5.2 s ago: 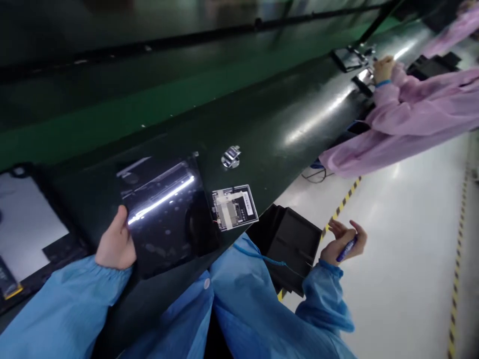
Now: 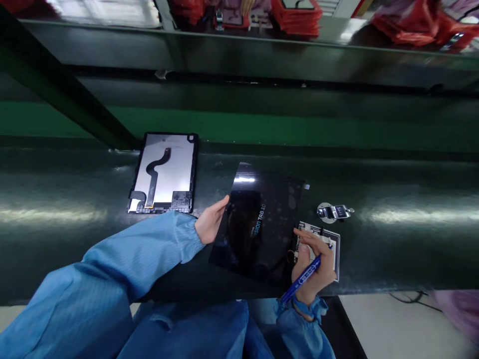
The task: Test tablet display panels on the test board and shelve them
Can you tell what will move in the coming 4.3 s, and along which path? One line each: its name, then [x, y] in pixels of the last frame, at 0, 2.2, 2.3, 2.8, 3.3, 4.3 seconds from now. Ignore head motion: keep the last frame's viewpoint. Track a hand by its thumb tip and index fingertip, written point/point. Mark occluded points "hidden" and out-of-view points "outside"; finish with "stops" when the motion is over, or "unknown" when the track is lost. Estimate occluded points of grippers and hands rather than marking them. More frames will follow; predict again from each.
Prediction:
glossy black tablet display panel: [258, 224] [243, 235] [247, 230] [250, 224] stops
blue pen: [301, 279] [302, 292] [303, 289] [289, 297] [303, 296] [298, 298]
left hand: [229, 199]/[247, 201] [224, 210]/[235, 210] [227, 210]/[240, 209] [227, 202]/[242, 203] stops
right hand: [302, 244]/[302, 242] [307, 252]/[305, 249] [302, 255]/[304, 251] [271, 263]/[269, 252] [295, 263]/[289, 256] [283, 267]/[275, 259]

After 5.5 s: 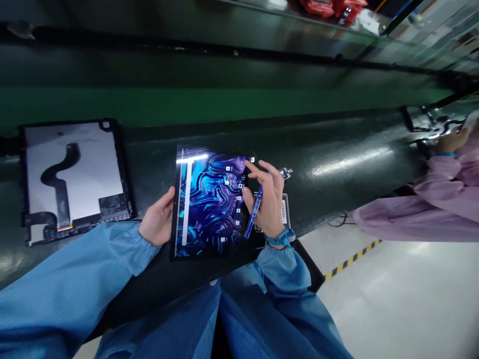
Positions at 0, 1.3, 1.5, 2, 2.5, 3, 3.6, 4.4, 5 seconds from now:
blue pen: [254, 212] [251, 246] [251, 244] [266, 248] [286, 254] [225, 221] [231, 220] [228, 226] [232, 227]
right hand: [243, 186]/[246, 177] [235, 222]/[228, 224] [238, 217]/[227, 222] unknown

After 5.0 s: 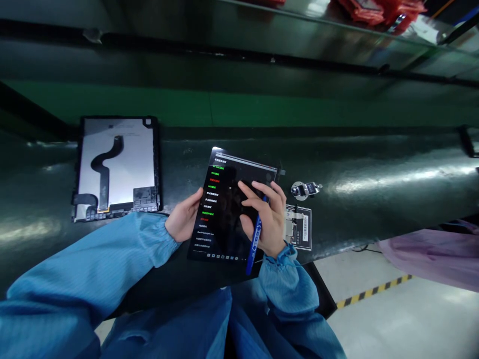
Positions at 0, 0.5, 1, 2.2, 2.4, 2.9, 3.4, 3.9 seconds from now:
glossy black tablet display panel: [233, 207] [235, 204] [235, 202] stops
blue pen: [255, 239] [256, 256] [234, 312] [255, 282] [261, 286] [266, 283] [258, 291] [239, 296]
right hand: [242, 211]/[241, 207] [239, 231]/[237, 227] [207, 289]/[216, 285] [242, 253]/[241, 250] [248, 255]/[245, 251] [257, 248]/[254, 250] [241, 260]/[239, 263] [217, 263]/[218, 263]

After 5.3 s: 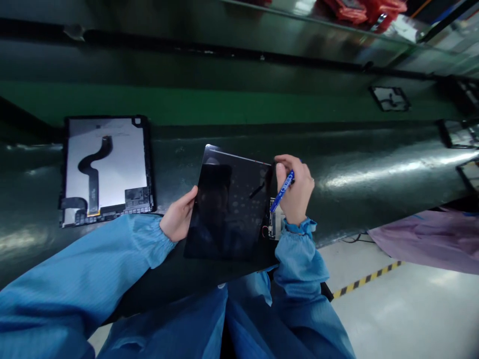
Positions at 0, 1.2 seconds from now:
blue pen: [282, 190] [292, 244]
right hand: [280, 164]/[276, 159] [273, 219]/[276, 222]

